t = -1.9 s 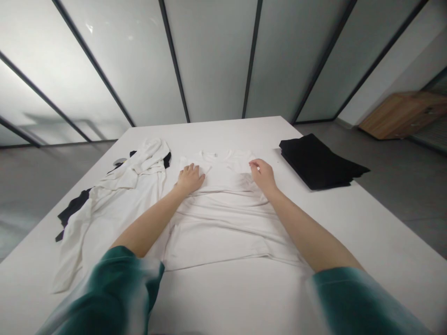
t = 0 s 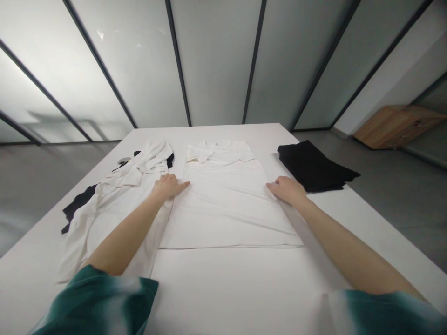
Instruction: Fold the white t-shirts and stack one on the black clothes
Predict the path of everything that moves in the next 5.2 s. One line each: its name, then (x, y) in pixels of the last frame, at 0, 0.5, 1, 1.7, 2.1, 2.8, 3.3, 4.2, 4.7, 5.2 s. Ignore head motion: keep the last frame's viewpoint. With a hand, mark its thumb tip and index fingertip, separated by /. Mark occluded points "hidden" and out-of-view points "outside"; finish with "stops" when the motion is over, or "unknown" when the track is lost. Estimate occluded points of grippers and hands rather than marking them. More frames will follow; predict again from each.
white t-shirt: (225, 194) (223, 195) (224, 188) (224, 181) (228, 197) (229, 197) (231, 192) (228, 179) (227, 176) (226, 175)
left hand: (189, 183)/(175, 182) (182, 225)/(183, 199) (152, 157)/(176, 164) (203, 187)/(201, 176) (193, 187)/(190, 174) (185, 167)/(184, 167) (194, 166)/(187, 161) (209, 179)/(203, 169) (192, 184)/(181, 183) (185, 183)/(181, 183)
right hand: (268, 183)/(275, 185) (276, 225)/(273, 204) (294, 155)/(275, 166) (245, 188)/(251, 177) (265, 189)/(265, 185) (273, 165)/(276, 165) unknown

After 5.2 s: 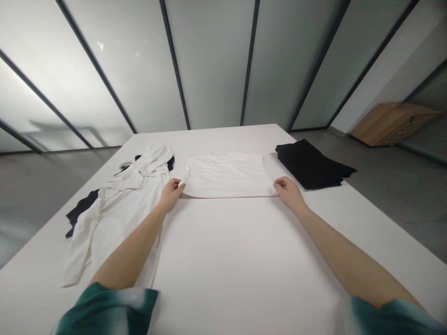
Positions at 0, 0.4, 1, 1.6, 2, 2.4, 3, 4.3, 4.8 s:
white t-shirt: (226, 176) (227, 176) (227, 187) (227, 188) (227, 187) (226, 185) (227, 178) (228, 195) (230, 148)
left hand: (186, 185)/(182, 185) (179, 191)/(178, 185) (190, 190)/(190, 181) (194, 193)/(193, 185) (195, 194)/(194, 185) (196, 194)/(194, 185) (222, 218)/(222, 208) (204, 166)/(200, 162) (196, 122)/(197, 125)
right hand: (274, 185)/(273, 184) (276, 189)/(273, 185) (256, 196)/(253, 193) (268, 181)/(267, 173) (269, 174)/(270, 174) (232, 207)/(231, 191) (253, 179)/(251, 170) (261, 178)/(261, 172) (267, 131)/(266, 128)

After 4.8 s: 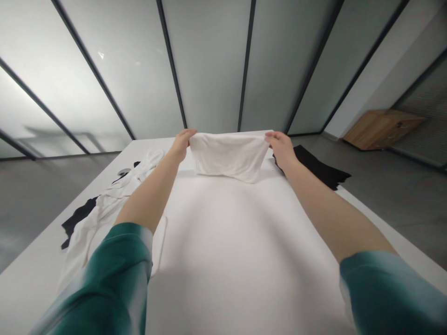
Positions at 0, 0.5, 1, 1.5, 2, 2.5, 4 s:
white t-shirt: (229, 154) (226, 182) (225, 182) (221, 180) (228, 189) (226, 190) (225, 181)
left hand: (195, 130)/(197, 132) (193, 190)/(191, 185) (208, 196)/(208, 188) (205, 191)/(201, 183) (212, 194)/(211, 186) (204, 185)/(204, 183) (200, 178)/(199, 177)
right hand: (264, 138)/(263, 136) (264, 193)/(261, 192) (248, 193)/(246, 188) (242, 201)/(239, 198) (246, 189)/(247, 188) (250, 187)/(251, 187) (254, 180)/(252, 180)

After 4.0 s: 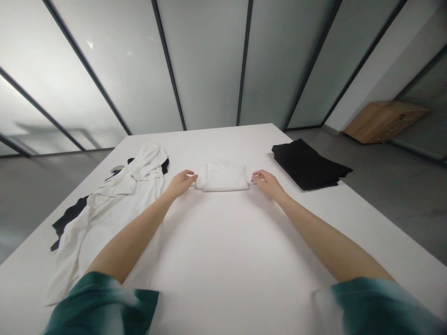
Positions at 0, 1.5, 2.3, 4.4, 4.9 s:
white t-shirt: (222, 177) (221, 178) (227, 185) (311, 157) (313, 159)
left hand: (197, 175)/(195, 174) (203, 185)/(200, 176) (207, 188)/(207, 181) (204, 184)/(204, 182) (203, 184)/(203, 180)
right hand: (252, 176)/(251, 176) (237, 181)/(236, 176) (233, 186)/(228, 179) (323, 168)/(327, 170) (297, 160)/(295, 158)

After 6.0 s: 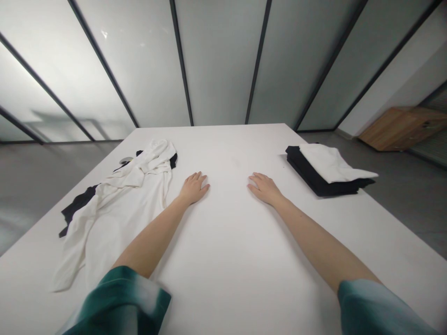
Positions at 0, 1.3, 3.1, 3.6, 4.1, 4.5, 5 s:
white long-sleeved t-shirt: (123, 203) (123, 203) (196, 197) (230, 204) (225, 200) (226, 202) (228, 203)
left hand: (208, 186)/(206, 177) (207, 185)/(205, 177) (262, 174)/(265, 173) (208, 159)/(209, 164) (164, 164)/(161, 156) (211, 176)/(212, 175) (203, 171)/(204, 165)
right hand: (249, 186)/(247, 179) (248, 186)/(247, 179) (250, 178)/(246, 173) (275, 165)/(274, 167) (286, 179)/(292, 177) (257, 169)/(254, 168) (254, 179)/(254, 172)

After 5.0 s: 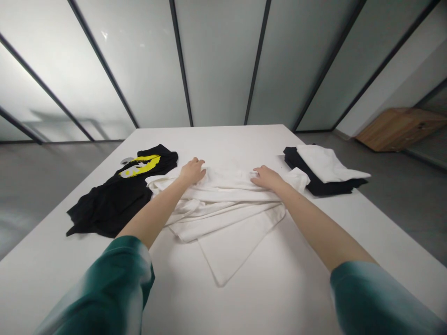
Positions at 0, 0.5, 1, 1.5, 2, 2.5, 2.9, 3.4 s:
white long-sleeved t-shirt: (227, 202) (229, 195) (226, 189) (225, 188) (225, 193) (227, 203) (227, 208) (226, 207)
right hand: (252, 178)/(252, 172) (258, 154)/(261, 153) (248, 176)/(248, 167) (261, 177)/(261, 170) (244, 194)/(247, 186) (249, 182)/(252, 175) (245, 199)/(251, 185) (245, 194)/(253, 182)

